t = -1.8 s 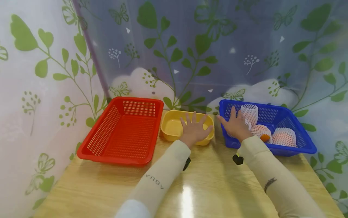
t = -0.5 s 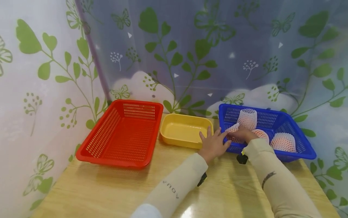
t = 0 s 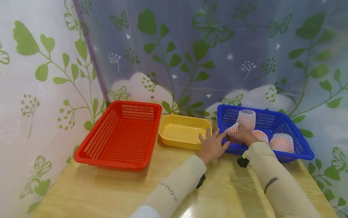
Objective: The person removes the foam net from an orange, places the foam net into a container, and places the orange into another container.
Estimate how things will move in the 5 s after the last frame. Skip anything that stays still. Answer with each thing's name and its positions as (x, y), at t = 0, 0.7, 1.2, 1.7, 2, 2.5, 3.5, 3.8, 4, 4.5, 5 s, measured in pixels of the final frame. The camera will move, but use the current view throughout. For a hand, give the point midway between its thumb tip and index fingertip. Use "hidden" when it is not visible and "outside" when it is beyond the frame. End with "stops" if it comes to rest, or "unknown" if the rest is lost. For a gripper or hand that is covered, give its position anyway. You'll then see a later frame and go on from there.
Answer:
orange: (232, 132) (236, 127) (233, 129) (217, 140) (207, 148) (200, 155) (195, 175) stops
white foam net: (232, 130) (234, 128) (231, 131) (214, 142) (206, 150) (199, 155) (195, 175) stops
left hand: (225, 136) (224, 132) (219, 123) (211, 130) (205, 141) (198, 147) (193, 167) (194, 166) (194, 166) stops
right hand: (231, 128) (236, 120) (232, 126) (215, 137) (209, 142) (205, 147) (195, 167) stops

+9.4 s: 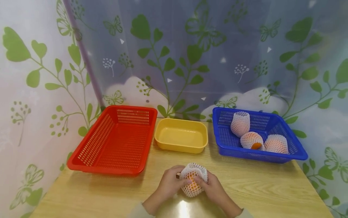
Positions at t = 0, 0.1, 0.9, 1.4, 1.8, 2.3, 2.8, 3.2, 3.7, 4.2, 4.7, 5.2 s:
orange: (192, 183) (192, 182) (192, 184) (192, 184) (189, 181) (188, 182) (189, 182) (189, 179) (190, 180) (190, 178) stops
white foam net: (193, 179) (193, 179) (193, 180) (194, 180) (192, 178) (190, 178) (190, 178) (191, 175) (191, 176) (192, 174) (192, 173) (192, 171)
left hand: (191, 172) (190, 171) (192, 173) (192, 173) (188, 170) (187, 171) (188, 171) (188, 168) (188, 168) (188, 167) (188, 168) (186, 166)

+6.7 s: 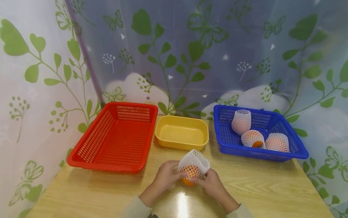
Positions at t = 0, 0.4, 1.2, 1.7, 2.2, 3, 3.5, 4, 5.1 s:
white foam net: (194, 164) (193, 163) (194, 163) (196, 163) (196, 162) (203, 147) (201, 132) (195, 125) (192, 131)
right hand: (191, 168) (191, 169) (193, 166) (193, 166) (194, 165) (199, 151) (199, 136) (197, 128) (197, 128)

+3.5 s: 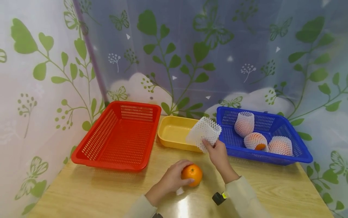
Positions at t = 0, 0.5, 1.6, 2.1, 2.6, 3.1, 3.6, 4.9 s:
orange: (192, 176) (191, 176) (191, 176) (191, 176) (191, 176) (192, 177) (185, 184) (120, 125)
white foam net: (204, 133) (197, 126) (194, 132) (196, 133) stops
left hand: (193, 168) (193, 169) (193, 169) (193, 169) (193, 169) (193, 172) (188, 179) (126, 121)
right hand: (202, 137) (200, 129) (200, 128) (200, 129) (197, 132) (189, 135) (175, 138) (148, 148)

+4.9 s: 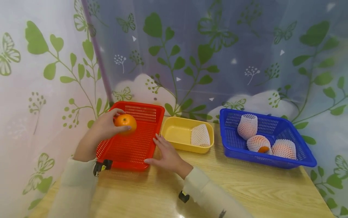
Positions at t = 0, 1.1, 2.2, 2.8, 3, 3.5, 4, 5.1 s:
orange: (125, 124) (129, 116) (129, 123) stops
left hand: (130, 120) (131, 112) (131, 119) (133, 115) (133, 115) (132, 111) (138, 103) (183, 110)
right hand: (151, 147) (150, 149) (150, 149) (150, 149) (149, 149) (150, 149) (157, 139) (214, 132)

